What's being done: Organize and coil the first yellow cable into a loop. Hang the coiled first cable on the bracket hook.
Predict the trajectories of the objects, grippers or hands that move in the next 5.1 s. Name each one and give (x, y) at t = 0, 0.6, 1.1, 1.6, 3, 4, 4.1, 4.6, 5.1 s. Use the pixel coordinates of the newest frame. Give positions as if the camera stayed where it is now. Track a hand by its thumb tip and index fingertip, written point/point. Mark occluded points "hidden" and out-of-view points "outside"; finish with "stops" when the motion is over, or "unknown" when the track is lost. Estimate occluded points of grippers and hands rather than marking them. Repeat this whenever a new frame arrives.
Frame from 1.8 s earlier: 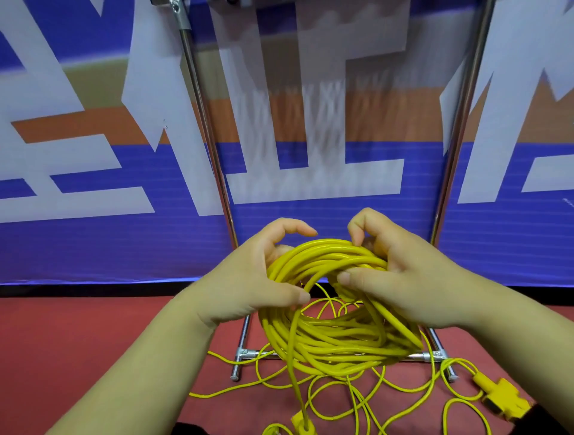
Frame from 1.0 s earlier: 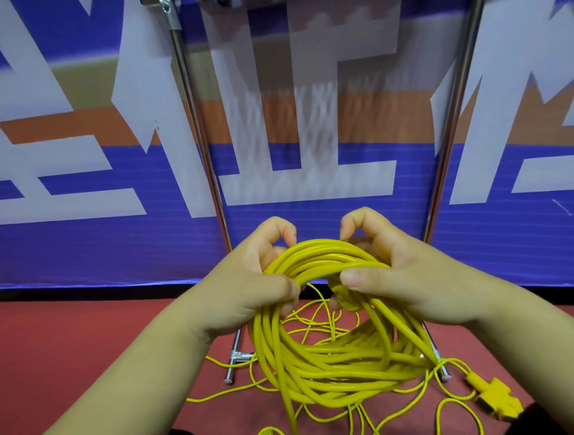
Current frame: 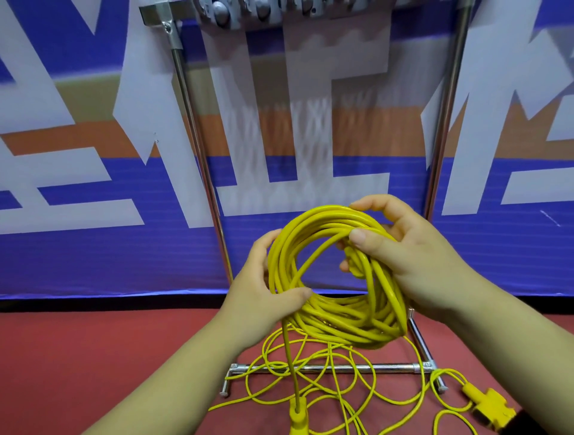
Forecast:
yellow extension cable: (336, 283) (315, 270) (307, 305) (314, 280) (209, 58) (224, 23) (224, 27) (223, 31) (226, 31)
left hand: (314, 295)/(289, 233) (281, 239)/(257, 174) (285, 254)/(291, 208) (290, 283)/(282, 227) (155, 9)/outside outside outside (195, 9)/outside outside
right hand: (354, 237)/(348, 210) (350, 234)/(355, 209) (316, 267)/(327, 220) (335, 231)/(344, 201) (255, 43)/outside (263, 8)/outside (260, 13)/outside outside outside

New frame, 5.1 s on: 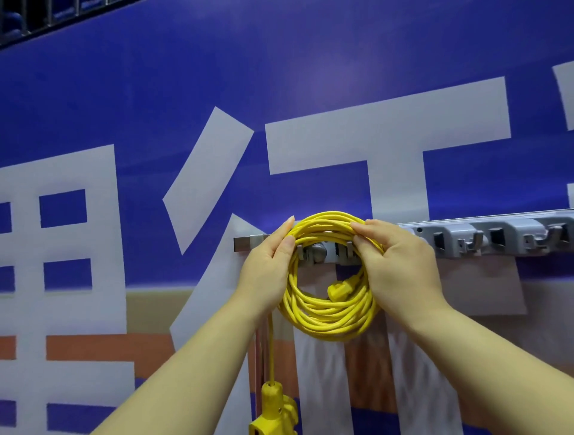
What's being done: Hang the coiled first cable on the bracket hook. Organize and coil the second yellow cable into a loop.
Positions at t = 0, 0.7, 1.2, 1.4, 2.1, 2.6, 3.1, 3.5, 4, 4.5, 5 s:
yellow extension cable: (327, 280) (334, 283) (339, 279) (339, 278) (339, 277) (387, 418) stops
left hand: (288, 234)/(291, 216) (290, 241)/(303, 222) (302, 257)/(306, 223) (294, 238)/(300, 221) (297, 263)/(289, 234) outside outside unknown
right hand: (358, 234)/(352, 221) (362, 246)/(350, 225) (370, 263)/(355, 221) (370, 253)/(352, 227) (371, 271)/(366, 236) outside outside unknown

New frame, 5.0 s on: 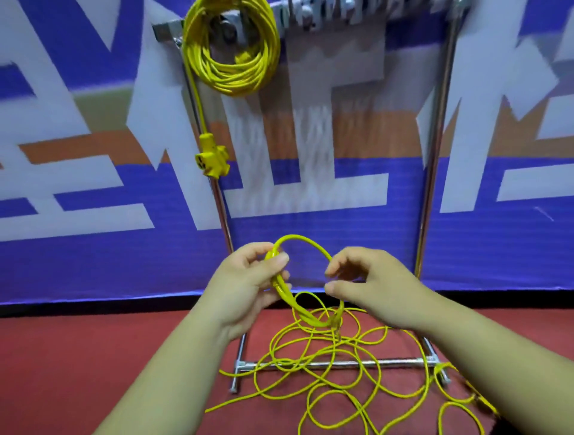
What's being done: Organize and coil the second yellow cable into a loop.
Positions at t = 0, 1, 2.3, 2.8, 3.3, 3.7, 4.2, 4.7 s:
yellow extension cable: (330, 341) (326, 325) (327, 325) (327, 324) (327, 326) (328, 333) (334, 335) (336, 347)
left hand: (287, 259)/(283, 250) (284, 250)/(291, 246) (268, 246)/(276, 249) (264, 248)/(273, 248) (258, 244)/(267, 245) (278, 257)/(280, 258) (271, 268)/(276, 274) (269, 261)/(285, 271)
right hand: (324, 291)/(328, 280) (325, 249)/(321, 241) (320, 267)/(313, 241) (346, 223)/(341, 211) (320, 249)/(311, 254) (329, 241)/(325, 236) (353, 247)/(360, 240) (338, 268)/(350, 248)

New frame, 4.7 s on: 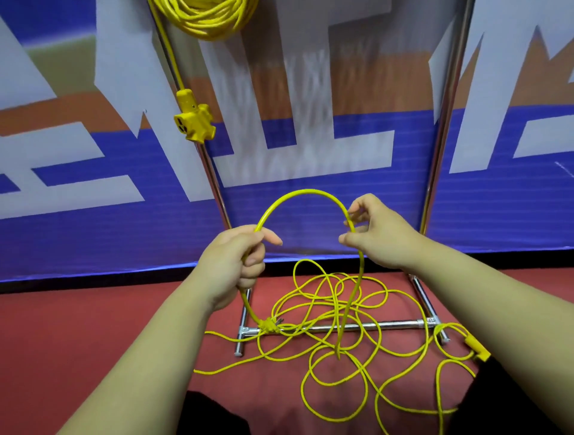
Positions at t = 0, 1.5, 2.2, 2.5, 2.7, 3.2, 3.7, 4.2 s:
yellow extension cable: (336, 318) (333, 325) (318, 323) (317, 321) (318, 321) (327, 318) stops
left hand: (261, 234)/(278, 244) (335, 273)/(333, 280) (224, 225)/(235, 217) (253, 242)/(268, 241) (286, 254)/(287, 260) (264, 237)/(267, 246) (276, 229)/(288, 258) (286, 238)/(286, 262)
right hand: (338, 238)/(350, 217) (344, 198)/(350, 194) (313, 244)/(316, 243) (312, 258)/(313, 261) (309, 268)/(310, 264) (343, 239)/(345, 231) (321, 245)/(318, 243) (319, 223)/(334, 217)

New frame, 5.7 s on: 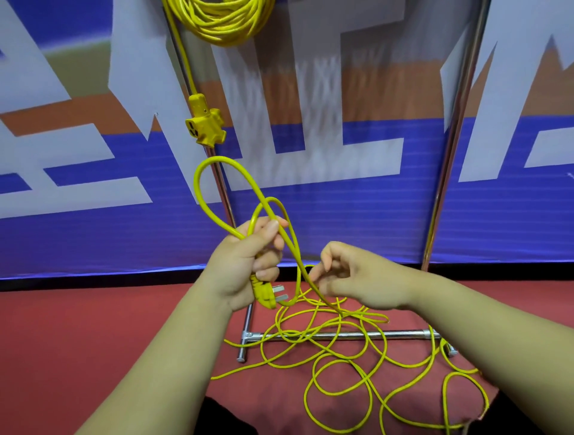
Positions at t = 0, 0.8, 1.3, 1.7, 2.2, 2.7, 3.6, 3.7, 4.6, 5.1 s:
left hand: (277, 224)/(287, 227) (240, 225)/(245, 237) (242, 221)/(252, 223) (300, 260)/(298, 266) (255, 218)/(264, 232) (245, 235)/(256, 253) (253, 215)/(266, 234) (250, 218)/(269, 235) (275, 236)/(285, 256) (290, 240)/(295, 266)
right hand: (323, 290)/(329, 271) (342, 253)/(335, 255) (336, 297)/(322, 293) (330, 252)/(323, 245) (333, 262)/(335, 253) (335, 250)/(333, 254) (328, 273)/(335, 260) (332, 258)/(338, 251) (321, 272)/(316, 267) (323, 246)/(333, 225)

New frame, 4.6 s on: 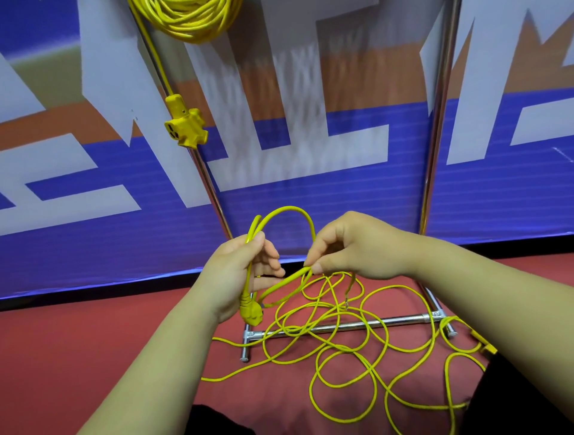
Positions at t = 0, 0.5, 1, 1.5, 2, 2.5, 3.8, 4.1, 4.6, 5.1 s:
yellow extension cable: (327, 316) (329, 315) (318, 318) (318, 318) (315, 311) (309, 315) (307, 305) (291, 315) (300, 319) (320, 345)
left hand: (263, 234)/(275, 254) (277, 237)/(283, 263) (261, 241)/(244, 259) (261, 235)/(265, 244) (251, 225)/(266, 215) (220, 229)/(234, 221) (216, 203)/(226, 205) (194, 206)/(204, 208) (198, 220)/(209, 216) (206, 253)/(224, 230)
right hand: (312, 267)/(306, 263) (312, 240)/(320, 219) (292, 243)/(285, 209) (302, 221)/(286, 212) (308, 214)/(294, 222) (322, 238)/(326, 232) (309, 283)/(316, 267) (287, 296)/(297, 280) (310, 241)/(310, 239) (350, 287)/(340, 296)

